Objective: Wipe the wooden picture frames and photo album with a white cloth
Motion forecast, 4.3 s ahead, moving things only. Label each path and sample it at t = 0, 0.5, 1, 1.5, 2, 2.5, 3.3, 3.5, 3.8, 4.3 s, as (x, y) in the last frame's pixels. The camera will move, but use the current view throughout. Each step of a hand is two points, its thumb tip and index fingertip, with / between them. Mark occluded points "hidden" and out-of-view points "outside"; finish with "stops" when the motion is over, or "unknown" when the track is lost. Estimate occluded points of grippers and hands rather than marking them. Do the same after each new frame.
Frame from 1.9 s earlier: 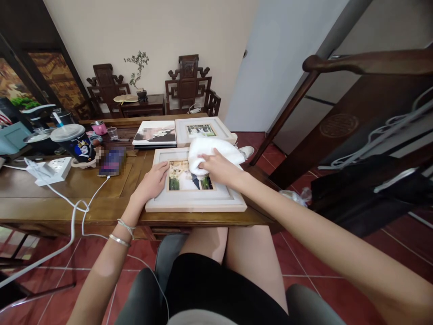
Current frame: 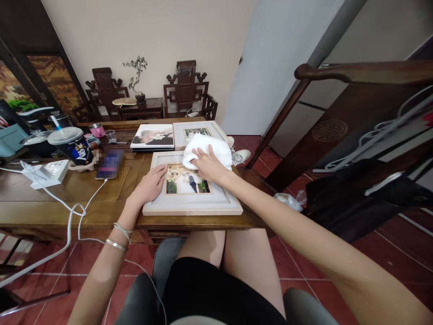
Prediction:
white fluffy cloth: (206, 153) (208, 195) (203, 153) (210, 194) (201, 154) (194, 187) (196, 190) (191, 178) (186, 156) (181, 186)
left hand: (164, 177)/(169, 169) (164, 177)/(169, 169) (164, 176)/(168, 168) (164, 176)/(169, 168) (165, 176)/(169, 169) (164, 177)/(169, 168) (164, 177)/(169, 169) (164, 177)/(169, 169) (165, 173)/(168, 162) (161, 168)/(165, 161)
right hand: (201, 169)/(192, 164) (216, 210)/(201, 218) (197, 169)/(188, 165) (214, 209)/(202, 217) (196, 171)/(186, 169) (197, 202)/(188, 207) (196, 203)/(192, 210) (191, 192)/(183, 196) (181, 173)/(172, 170) (181, 202)/(174, 207)

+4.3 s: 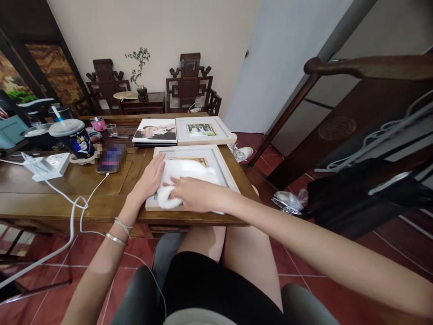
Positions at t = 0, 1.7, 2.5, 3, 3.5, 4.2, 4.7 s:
white fluffy cloth: (184, 181) hidden (208, 135) (180, 146) (227, 151) (221, 146) (239, 188)
left hand: (164, 162)/(167, 155) (168, 171)/(171, 164) stops

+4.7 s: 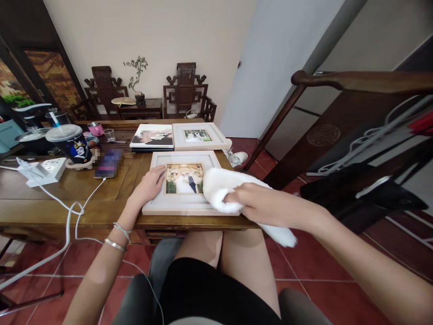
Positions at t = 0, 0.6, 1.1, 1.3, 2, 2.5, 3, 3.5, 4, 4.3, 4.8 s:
white fluffy cloth: (234, 192) (210, 158) (214, 181) (210, 164) (216, 191) (204, 147) (210, 180) (204, 165) (207, 180) (202, 188) (195, 162)
right hand: (248, 203)/(230, 211) (207, 174)/(198, 174) (215, 196)/(199, 195) (207, 181)/(193, 175) (227, 206)/(209, 214) (207, 164)/(191, 163) (214, 195)/(199, 199) (204, 180)/(189, 177) (210, 193)/(196, 199) (209, 202)/(191, 206) (193, 176)/(180, 176)

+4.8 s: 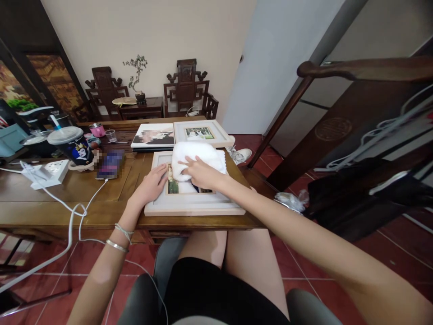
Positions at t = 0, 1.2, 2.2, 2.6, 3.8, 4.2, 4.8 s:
white fluffy cloth: (197, 161) (194, 174) (182, 180) (178, 197) (219, 195) (192, 192) (213, 191)
left hand: (168, 177)/(170, 168) (167, 176)/(170, 168) (162, 164)/(162, 155) (160, 163)/(165, 162) (167, 175)/(171, 168) stops
right hand: (195, 176)/(182, 175) (194, 188)/(181, 192) (180, 196)/(169, 200) (181, 215)/(176, 225) (222, 215)/(212, 224) (197, 210)/(183, 218) unknown

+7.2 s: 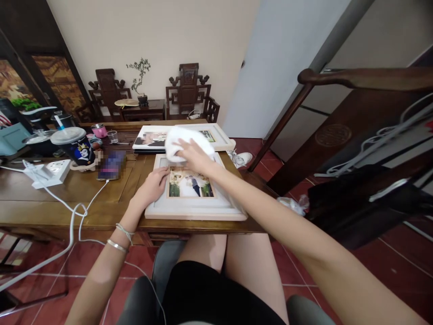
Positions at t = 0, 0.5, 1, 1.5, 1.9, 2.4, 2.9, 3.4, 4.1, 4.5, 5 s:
white fluffy cloth: (187, 144) (193, 154) (231, 163) (222, 158) (216, 154) (233, 198) (212, 154) (230, 194) (216, 165) (223, 193) (210, 155)
right hand: (188, 161)/(176, 158) (194, 164)/(187, 166) (233, 174)/(223, 180) unknown

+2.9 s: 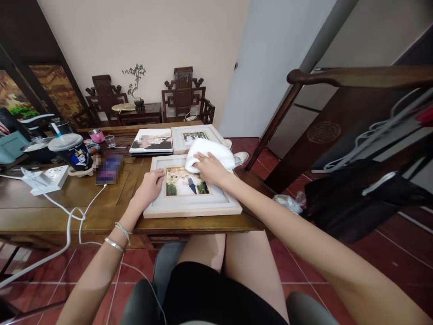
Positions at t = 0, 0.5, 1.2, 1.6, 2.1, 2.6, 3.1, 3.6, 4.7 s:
white fluffy cloth: (207, 155) (224, 194) (210, 166) (217, 193) (205, 157) (213, 183) (205, 157) (212, 186) (198, 177)
right hand: (203, 173)/(196, 169) (228, 206)/(217, 215) (208, 182)/(199, 183) (223, 206)/(210, 214) (203, 174)/(192, 171) (217, 197)/(202, 203) (201, 173)/(190, 170) (221, 194)/(206, 204) (200, 189)/(183, 190)

